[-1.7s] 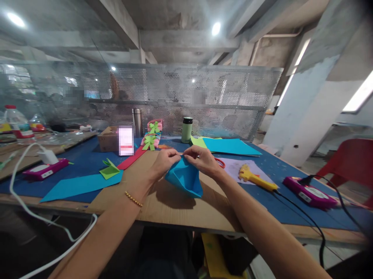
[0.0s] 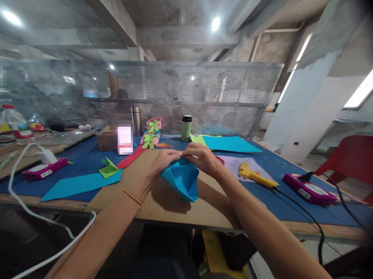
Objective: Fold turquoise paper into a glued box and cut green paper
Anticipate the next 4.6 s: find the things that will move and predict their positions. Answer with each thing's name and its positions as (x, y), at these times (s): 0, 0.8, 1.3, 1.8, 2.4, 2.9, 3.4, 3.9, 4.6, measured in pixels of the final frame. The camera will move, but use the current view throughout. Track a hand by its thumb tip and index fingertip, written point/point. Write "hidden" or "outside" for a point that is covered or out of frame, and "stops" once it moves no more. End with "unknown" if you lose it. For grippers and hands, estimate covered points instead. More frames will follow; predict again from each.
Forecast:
turquoise folded paper box: (182, 179) (184, 177) (185, 179) (185, 179) (186, 179) (186, 181) (186, 179) (187, 175) (180, 160)
left hand: (181, 157)/(182, 160) (185, 153)/(182, 160) (185, 155)/(187, 159) (184, 153)/(185, 160) (187, 154)/(183, 162) (189, 155)/(189, 159) (187, 155)/(183, 162) (186, 155)/(181, 161) (173, 146)/(171, 149)
right hand: (183, 155)/(179, 158) (188, 151)/(183, 153) (184, 155)/(187, 160) (183, 155)/(187, 159) (182, 156)/(187, 160) (183, 157)/(188, 161) (184, 155)/(192, 161) (189, 145)/(189, 155) (193, 148)/(195, 151)

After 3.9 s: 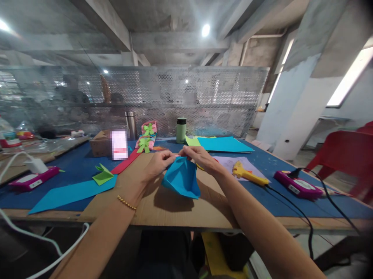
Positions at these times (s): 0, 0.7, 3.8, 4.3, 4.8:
turquoise folded paper box: (182, 177) (174, 162) (181, 165) (179, 164) (183, 178)
left hand: (180, 157)/(175, 163) (167, 149)/(165, 152) (168, 152)/(167, 156) (169, 152)/(169, 156) (178, 164)/(173, 166)
right hand: (182, 148)/(183, 157) (187, 150)/(189, 153) (182, 151)/(189, 158) (181, 152)/(187, 158) (185, 149)/(191, 158)

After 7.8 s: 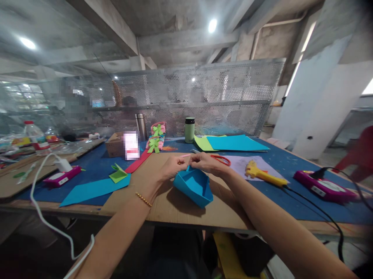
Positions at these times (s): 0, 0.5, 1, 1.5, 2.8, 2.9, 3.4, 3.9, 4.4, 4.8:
turquoise folded paper box: (194, 186) (194, 185) (196, 185) (198, 184) (194, 178) (193, 177) (191, 173) (190, 171) (195, 175) (194, 176)
right hand: (191, 165)/(193, 168) (193, 165)/(196, 168) (190, 164)/(195, 168) (189, 163)/(197, 166) (191, 156)/(197, 161) (192, 155)/(196, 160) (193, 154)/(192, 157) (195, 161)/(189, 155) (192, 158)/(189, 156) (190, 159)/(188, 157)

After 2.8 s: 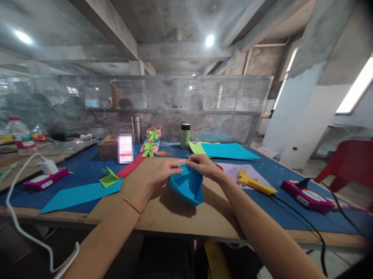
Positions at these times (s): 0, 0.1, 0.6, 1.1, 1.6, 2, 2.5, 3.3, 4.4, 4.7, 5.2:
turquoise folded paper box: (187, 184) (186, 183) (185, 179) (183, 177) (188, 181) (188, 182) (190, 182) (190, 184) (188, 187) (187, 187) (185, 185)
left hand: (187, 171)/(188, 169) (186, 171)/(187, 169) (183, 168)/(183, 168) (182, 164)/(182, 166) (185, 166)/(184, 171) (185, 167)/(184, 172) (185, 169)/(185, 171) (186, 169)/(179, 176) (186, 170)/(182, 174) stops
right hand: (186, 162)/(191, 167) (186, 161)/(190, 167) (187, 160)/(186, 163) (189, 167)/(183, 161) (186, 164)/(183, 161) (184, 165)/(183, 162) (185, 164)/(185, 164) (184, 169)/(184, 168) (184, 167)/(184, 167) (185, 167)/(185, 168) (191, 170)/(186, 168)

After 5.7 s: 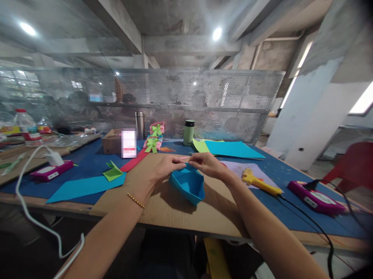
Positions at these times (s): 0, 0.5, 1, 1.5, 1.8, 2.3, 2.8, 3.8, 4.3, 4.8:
turquoise folded paper box: (188, 183) (190, 183) (188, 185) (188, 186) (186, 188) (192, 189) (192, 182) (187, 172) (187, 170) (184, 163)
yellow hot glue gun: (256, 181) (256, 181) (256, 181) (256, 181) (256, 181) (256, 181) (256, 181) (255, 180) (252, 177) (232, 142)
left hand: (191, 166)/(190, 168) (191, 165)/(192, 162) (190, 164)/(189, 164) (191, 164)/(188, 166) (190, 165)/(187, 167) (191, 167)/(184, 172) (192, 164)/(193, 164) (189, 159)/(184, 157) (188, 155)/(186, 157) (181, 151)/(182, 152)
right hand: (188, 162)/(191, 167) (190, 161)/(191, 163) (190, 157)/(195, 165) (189, 163)/(193, 167) (187, 163)/(193, 168) (189, 166)/(193, 170) (189, 161)/(193, 165) (261, 186)/(265, 187) (252, 181)/(256, 185) (231, 146)/(227, 150)

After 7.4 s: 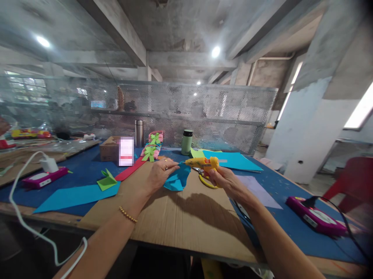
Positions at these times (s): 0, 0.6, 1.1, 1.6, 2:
yellow hot glue gun: (204, 164) (204, 164) (204, 164) (211, 158) (231, 150)
left hand: (179, 167)/(182, 166) (180, 167)/(182, 166) (179, 167)/(182, 166) (178, 164)/(180, 165) (175, 160)/(175, 161)

